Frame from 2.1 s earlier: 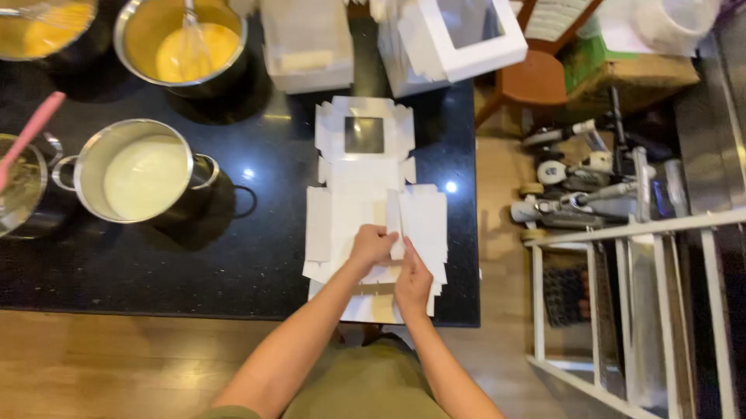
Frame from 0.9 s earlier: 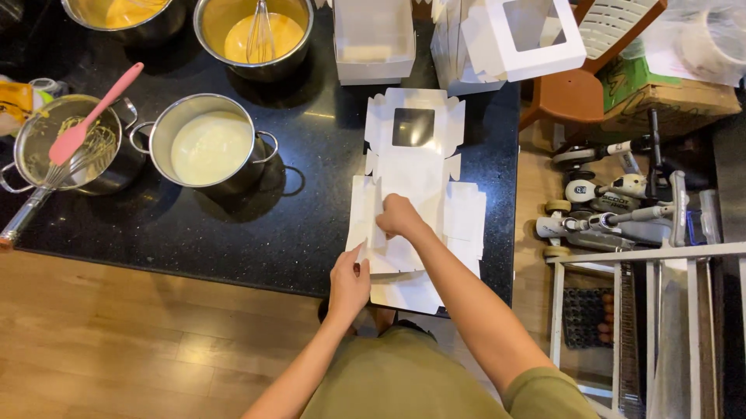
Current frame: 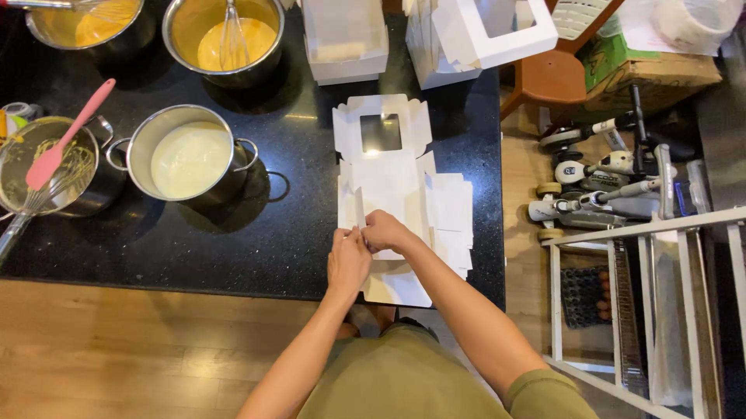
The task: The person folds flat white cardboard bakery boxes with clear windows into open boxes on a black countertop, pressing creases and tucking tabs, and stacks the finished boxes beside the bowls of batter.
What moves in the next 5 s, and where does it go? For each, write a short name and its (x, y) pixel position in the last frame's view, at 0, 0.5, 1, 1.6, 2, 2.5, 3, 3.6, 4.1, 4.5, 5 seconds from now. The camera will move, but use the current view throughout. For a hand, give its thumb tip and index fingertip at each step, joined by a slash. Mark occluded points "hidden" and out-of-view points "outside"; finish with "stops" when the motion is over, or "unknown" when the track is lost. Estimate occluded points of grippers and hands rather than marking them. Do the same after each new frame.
white cardboard bakery box with window: (385, 186) (390, 189) (385, 191) (389, 188) (383, 195) (410, 188) (415, 204) (412, 204) hidden hidden hidden
left hand: (361, 236)/(358, 231) (436, 209)/(418, 202) (425, 208)/(422, 215) (424, 215)/(413, 218) (420, 209)/(414, 214) (430, 208)/(423, 213) (432, 207)/(431, 211) (250, 237)/(252, 234) outside outside outside
right hand: (363, 232)/(365, 234) (434, 161)/(438, 162) (430, 187)/(433, 189) (436, 177)/(441, 181) (425, 192)/(430, 195) (440, 200)/(442, 205) (443, 212)/(447, 211) (382, 242)/(392, 242) (64, 104)/(70, 98) outside outside

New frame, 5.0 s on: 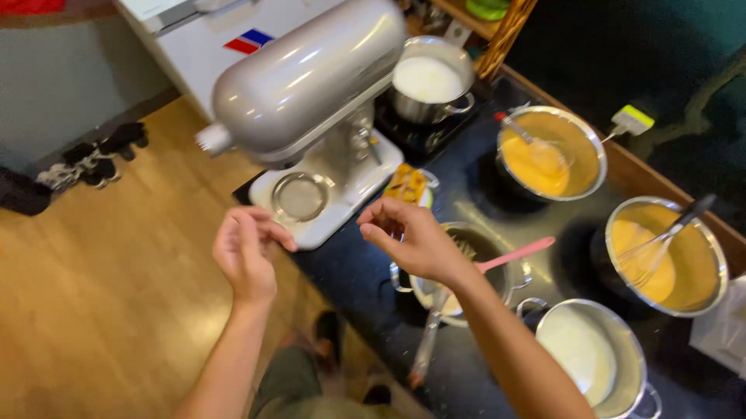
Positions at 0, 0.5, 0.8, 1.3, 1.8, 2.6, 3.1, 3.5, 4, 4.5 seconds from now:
left hand: (254, 216)/(272, 217) (178, 114)/(197, 130) (208, 64)/(215, 83) (200, 20)/(201, 35) (216, 45)/(216, 59) (239, 122)/(238, 138) (300, 371)/(291, 386) outside outside outside
right hand: (364, 229)/(366, 225) (222, 227)/(223, 225) (263, 122)/(272, 114) (376, 81)/(407, 79) (395, 99)/(423, 116) (253, 159)/(266, 161) outside outside outside outside

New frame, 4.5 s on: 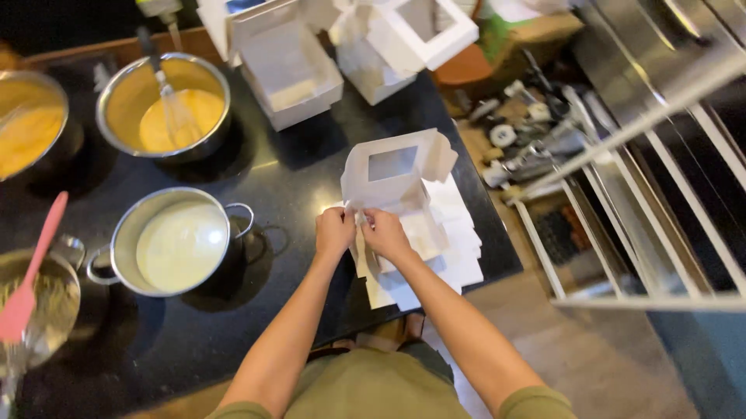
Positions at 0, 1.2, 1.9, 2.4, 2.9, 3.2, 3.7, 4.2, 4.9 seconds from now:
white cardboard bakery box with window: (396, 198) (369, 197) (385, 208) (376, 196) (376, 198) (375, 198) (361, 133) (391, 109) (403, 131)
folded white bakery box with window lid: (283, 58) (283, 58) (283, 58) (283, 58) (283, 58) (283, 58) (283, 58) (280, 27) (274, 2)
left hand: (351, 208)/(349, 218) (324, 214)/(324, 213) (344, 201)/(336, 198) (345, 198)/(340, 205) (342, 198)/(346, 213) (343, 196)/(348, 214) (328, 140)/(326, 142) (291, 94)/(283, 82) (287, 65)/(279, 64)
right hand: (363, 222)/(363, 210) (411, 213)/(403, 210) (401, 191)/(396, 181) (394, 181)/(397, 196) (394, 178)/(389, 182) (395, 177)/(390, 182) (396, 161)/(404, 139) (424, 148)/(418, 145) (429, 166)/(428, 159)

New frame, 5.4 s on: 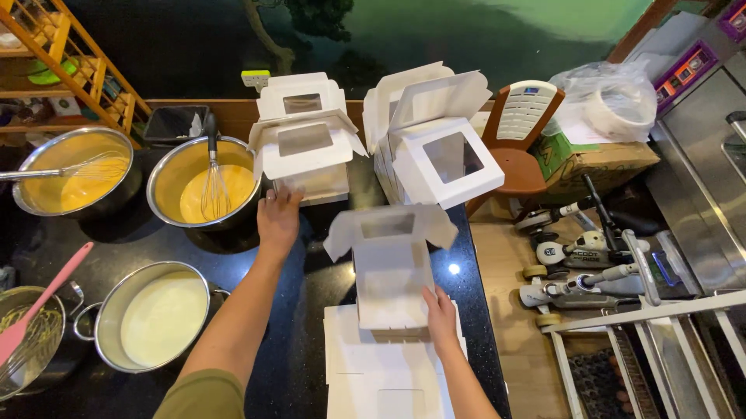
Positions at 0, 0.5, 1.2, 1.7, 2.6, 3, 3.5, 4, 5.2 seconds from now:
white cardboard bakery box with window: (393, 265) (363, 230) (306, 243) (291, 249) stops
white cardboard bakery box with window: (388, 367) (388, 367) (388, 367) (399, 378) (423, 368) (424, 361) (422, 379) (416, 396) (421, 387)
folded white bakery box with window lid: (307, 151) (300, 157) (310, 180) stops
left hand: (292, 205)/(298, 191) (289, 218)/(295, 194) (286, 348)/(272, 338) (325, 371)/(317, 359) outside/(383, 375) outside (421, 270)/(426, 261) (402, 285)/(411, 274) (394, 276)/(394, 273)
right hand: (426, 292)/(432, 283) (395, 265)/(403, 259) (349, 289)/(360, 273) (415, 323)/(424, 310) (475, 371)/(489, 349) (480, 363)/(486, 340) (473, 400)/(482, 367) (449, 307)/(453, 281) (428, 404)/(423, 366)

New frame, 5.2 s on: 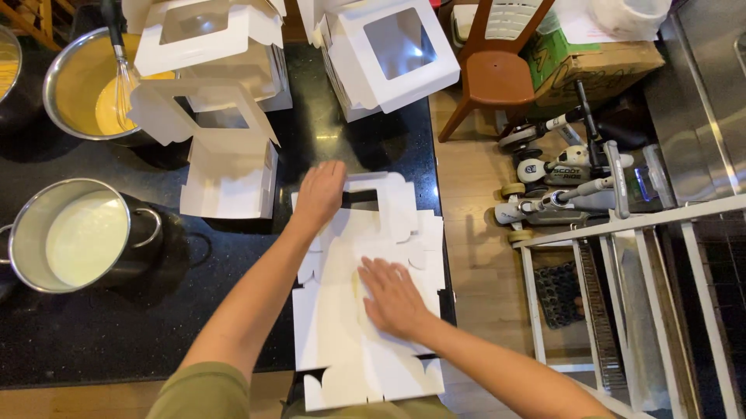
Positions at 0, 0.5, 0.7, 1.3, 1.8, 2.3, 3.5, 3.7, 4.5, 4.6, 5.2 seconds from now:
white cardboard bakery box with window: (364, 285) (360, 296) (357, 302) (362, 267) (364, 254) (367, 257) (363, 254) (360, 255) (363, 238) (365, 236) (357, 226)
left hand: (340, 179)/(340, 176) (336, 298)/(351, 284) (335, 302)/(350, 291) (328, 230)/(310, 185) (299, 255)/(277, 225) (329, 197)/(311, 187) (343, 249)/(330, 224) (346, 257)/(322, 223) (317, 281)/(310, 265) (330, 277)/(315, 252) (333, 285)/(300, 264)
right hand: (370, 300)/(366, 266) (352, 301)/(356, 260) (354, 311)/(355, 267) (372, 361)/(361, 343) (365, 323)/(370, 313) (396, 195)/(413, 190) (378, 251)/(389, 227) (373, 262)/(381, 229) (411, 278)/(420, 258) (401, 275)/(413, 249) (387, 285)/(414, 253)

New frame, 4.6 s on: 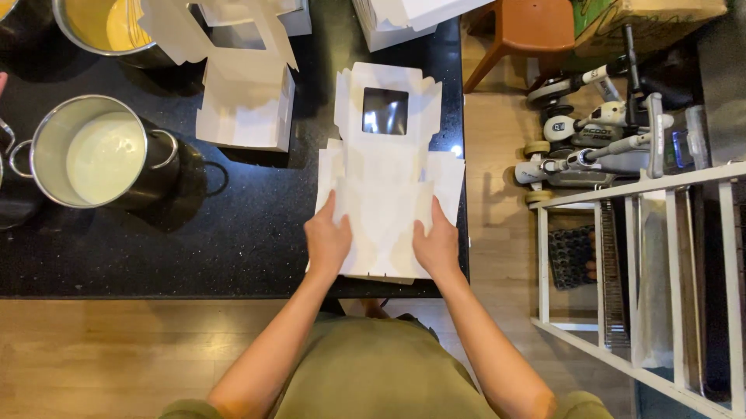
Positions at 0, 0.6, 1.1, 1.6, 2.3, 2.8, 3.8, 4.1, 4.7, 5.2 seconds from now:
white cardboard bakery box with window: (382, 180) (376, 168) (372, 166) (370, 170) (369, 161) (364, 154) (361, 154) (358, 156) stops
left hand: (346, 218)/(331, 192) (349, 225)/(316, 201) (339, 272)/(331, 239) (323, 271)/(308, 248) (407, 202)/(402, 197) (403, 199)/(406, 208) (327, 253)/(327, 229) (331, 242)/(326, 219) (379, 202)/(368, 182) (388, 196)/(384, 204)
right hand: (418, 220)/(432, 195) (403, 229)/(433, 199) (412, 268)/(415, 240) (411, 265)/(424, 248) (419, 247)/(421, 241) (409, 206)/(409, 206) (341, 208)/(340, 211) (340, 212)/(337, 218) (398, 118)/(409, 114) (400, 168)/(409, 170)

